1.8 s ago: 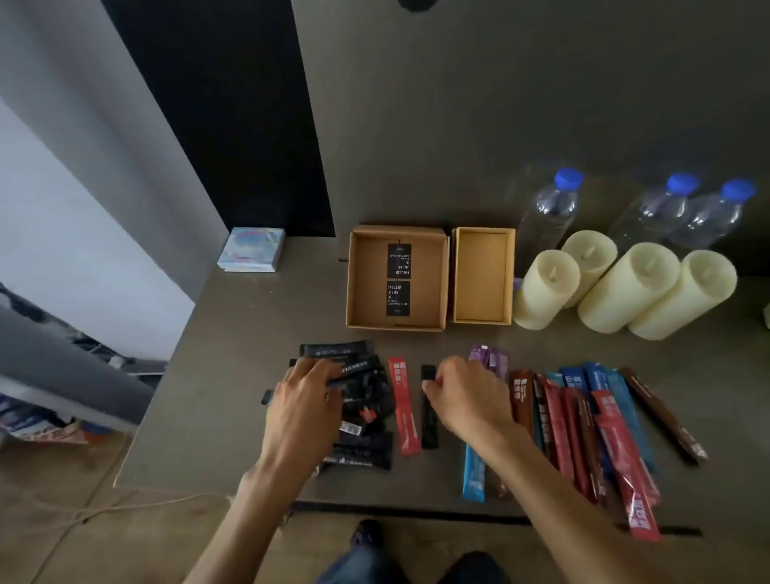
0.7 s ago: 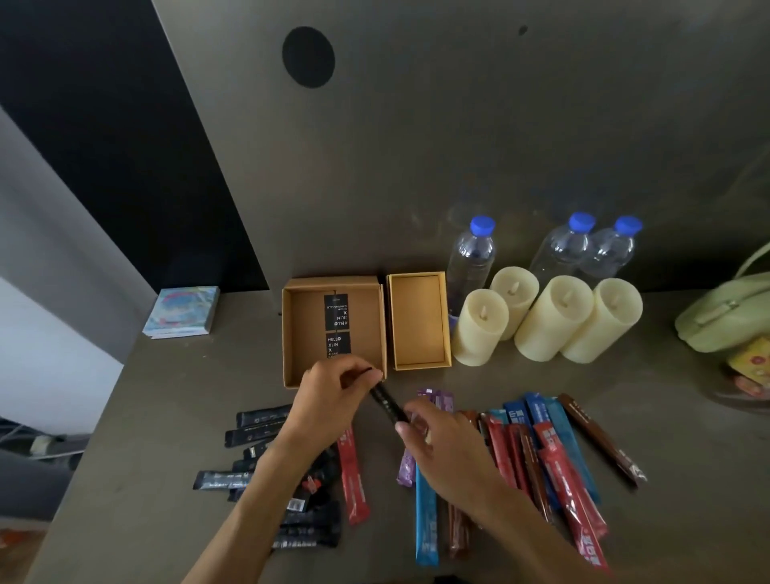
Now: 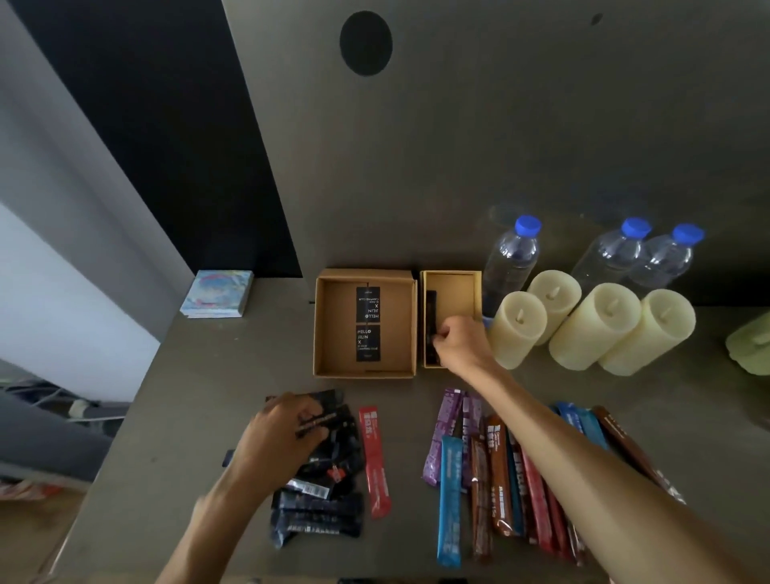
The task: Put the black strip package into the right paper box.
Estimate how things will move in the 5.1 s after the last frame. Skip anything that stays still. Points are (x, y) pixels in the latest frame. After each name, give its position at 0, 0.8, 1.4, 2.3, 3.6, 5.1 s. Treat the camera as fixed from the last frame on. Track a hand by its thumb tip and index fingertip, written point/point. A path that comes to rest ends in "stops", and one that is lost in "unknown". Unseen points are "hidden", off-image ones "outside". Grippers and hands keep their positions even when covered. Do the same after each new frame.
black strip packet: (319, 421) (325, 406) (422, 373) (440, 325) (433, 323) (433, 323)
black strip packet: hidden hidden (308, 425) (317, 421) (396, 401) (445, 323)
black strip packet: hidden hidden hidden hidden (274, 436) (292, 429)
left hand: (324, 427)/(324, 414) (324, 413)/(329, 422) (412, 394)/(415, 421) (294, 420)/(302, 410) (375, 410)/(385, 416) (284, 430)/(288, 415)
right hand: (436, 336)/(437, 341) (412, 366)/(409, 365) (427, 354)/(430, 363) (446, 308)/(449, 286) (426, 367)/(428, 361) (438, 329)/(434, 311)

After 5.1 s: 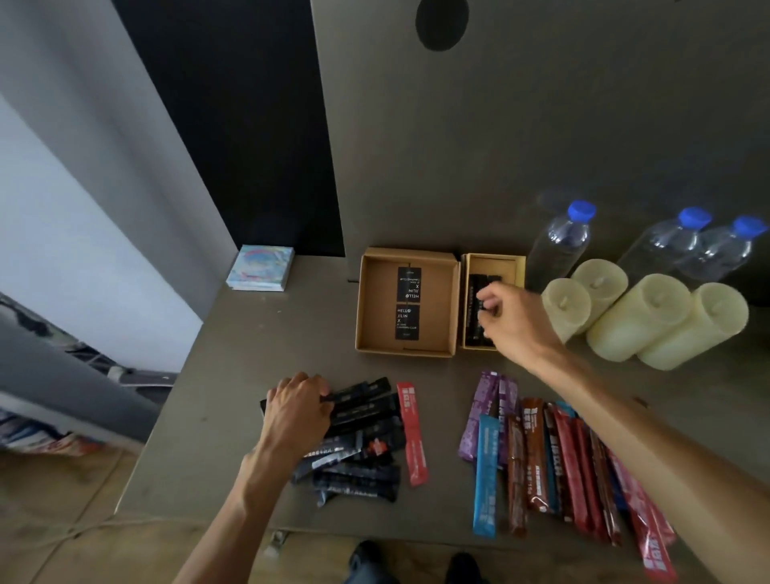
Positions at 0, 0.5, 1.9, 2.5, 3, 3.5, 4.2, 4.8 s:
black strip packet: (340, 396) (400, 383) (517, 306) stops
black strip packet: hidden hidden hidden (360, 395) (421, 356) (492, 302) (479, 307) (478, 305)
left hand: (327, 399)/(329, 386) (390, 383)/(403, 387) (372, 381)/(375, 381) (345, 399)/(345, 396) (394, 382)/(402, 389) (381, 382)/(392, 383) (348, 392)/(364, 385) (354, 389)/(357, 386)
right hand: (481, 311)/(478, 293) (419, 379)/(400, 351) (522, 286)/(519, 286) (456, 335)/(456, 336) (436, 335)/(438, 346) (508, 274)/(497, 277) (471, 287)/(474, 265) (423, 362)/(420, 348)

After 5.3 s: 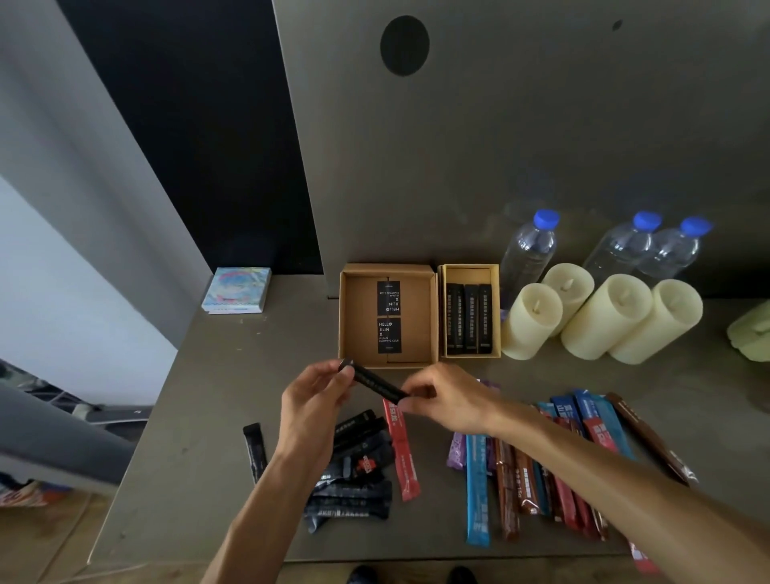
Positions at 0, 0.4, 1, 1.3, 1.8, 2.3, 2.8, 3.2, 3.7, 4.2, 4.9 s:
black strip packet: (375, 383) (383, 412) (439, 339) (476, 309) (466, 318) stops
black strip packet: hidden hidden hidden hidden (349, 426) (365, 411) (395, 386) (405, 383) (469, 320) (482, 317) (480, 315)
left hand: (350, 373)/(349, 370) (388, 389)/(379, 382) (398, 416)/(403, 427) (371, 420)/(377, 423) (346, 433)/(347, 419) (362, 420)/(360, 405) (366, 383)/(366, 389) (380, 361)/(389, 368) (459, 285)/(463, 289) (480, 303)/(478, 281) (410, 327)/(413, 314)
right hand: (396, 402)/(393, 406) (401, 374)/(400, 373) (461, 306)/(459, 315) (494, 275)/(488, 284) (468, 290)/(469, 290) (418, 373)/(417, 372) (428, 392)/(428, 400) (426, 409)/(437, 423) (499, 368)/(493, 380) (502, 357)/(494, 355) (477, 365)/(473, 362)

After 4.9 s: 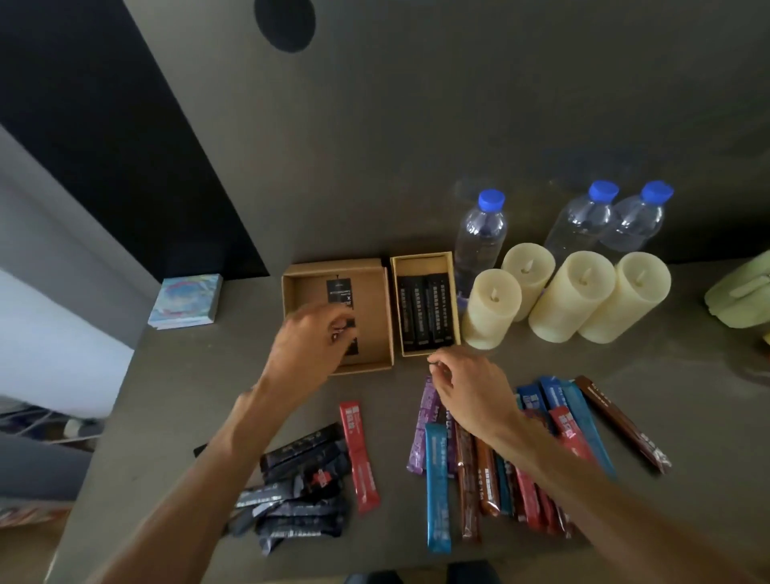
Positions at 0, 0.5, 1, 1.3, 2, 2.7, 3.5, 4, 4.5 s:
black strip packet: (301, 446) (293, 445) (313, 416) (325, 405) (347, 404) (404, 305) (394, 310) stops
black strip packet: hidden hidden hidden hidden hidden hidden (326, 412) (360, 382) (370, 368)
left hand: (354, 332)/(357, 316) (276, 457)/(278, 446) (297, 430)/(289, 410) (303, 425)/(306, 414) (327, 399)/(333, 383) (312, 444)/(316, 438) (322, 416)/(321, 417) (355, 402)/(357, 402) (368, 408)/(355, 393)
right hand: (431, 364)/(429, 360) (332, 416)/(330, 410) (350, 394)/(347, 394) (371, 384)/(361, 376) (369, 402)/(374, 402) (414, 306)/(412, 311) (387, 352)/(392, 357) (374, 358)/(374, 369) (378, 347)/(384, 359)

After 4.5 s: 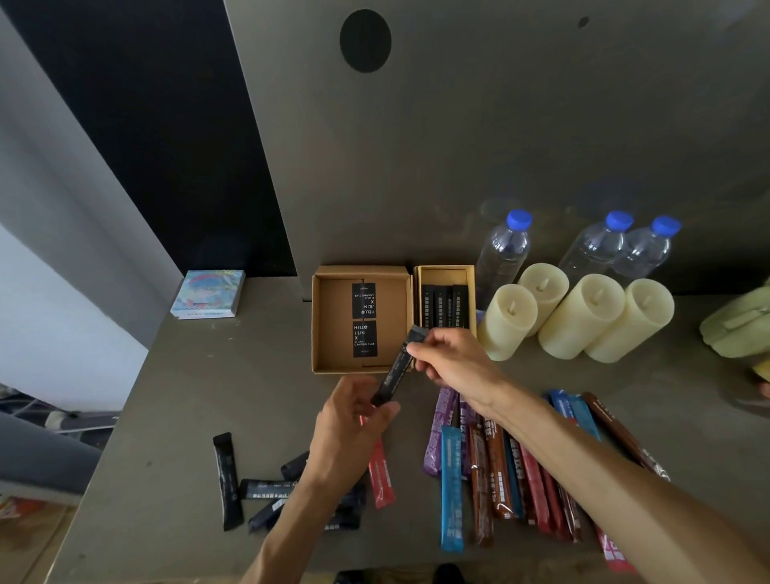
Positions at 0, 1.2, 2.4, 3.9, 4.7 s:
black strip packet: (399, 366) (441, 319) stops
black strip packet: hidden hidden (442, 328) (458, 315) (458, 315)
black strip packet with red logo: hidden hidden hidden (324, 449) (341, 412)
left hand: (396, 404)/(383, 389) (351, 403)/(362, 409) (417, 297)/(423, 298) (371, 336)/(377, 336) (326, 428)/(321, 430)
right hand: (407, 347)/(413, 359) (446, 295)/(444, 300) (448, 358)/(461, 367) (424, 361)/(421, 367) (358, 388)/(360, 395)

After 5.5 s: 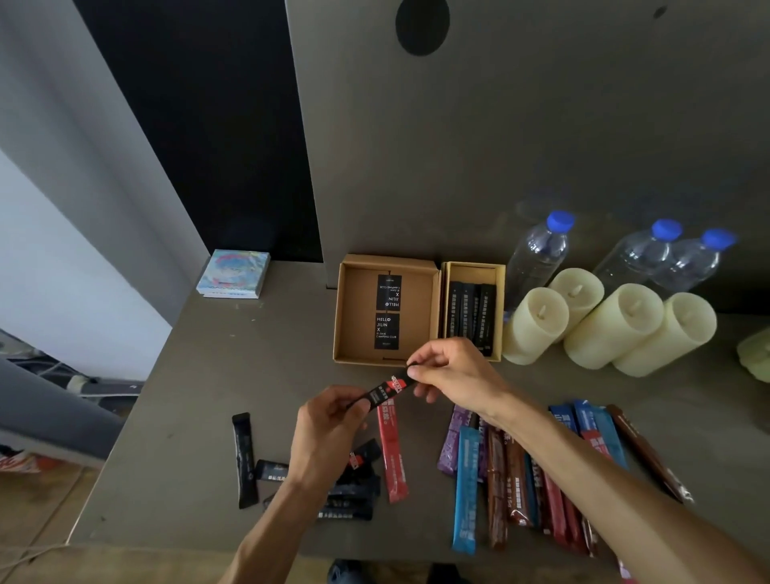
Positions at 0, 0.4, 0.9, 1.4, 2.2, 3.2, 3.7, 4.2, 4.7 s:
black strip packet with red logo: (383, 393) (490, 314) (491, 321) (491, 320) (491, 318) hidden hidden hidden hidden
black strip packet with red logo: (355, 461) (355, 461) (355, 461) (358, 458) (405, 389) (496, 321) (493, 325) (491, 323) (489, 320)
black strip packet: hidden hidden hidden hidden hidden hidden hidden (315, 454) (385, 395)
left hand: (363, 404)/(368, 399) (359, 400)/(373, 400) (357, 406)/(368, 401) (361, 457)/(356, 451) (388, 408)/(391, 419) (395, 413)/(407, 417) (336, 437)/(346, 426) (316, 461)/(317, 453) (376, 399)/(386, 419)
right hand: (412, 373)/(411, 370) (506, 281)/(492, 288) (507, 296)/(497, 299) (488, 310)/(470, 298) (427, 372)/(432, 388) (519, 297)/(510, 302) (499, 302)/(497, 300) (447, 331)/(445, 319) (404, 378)/(412, 395)

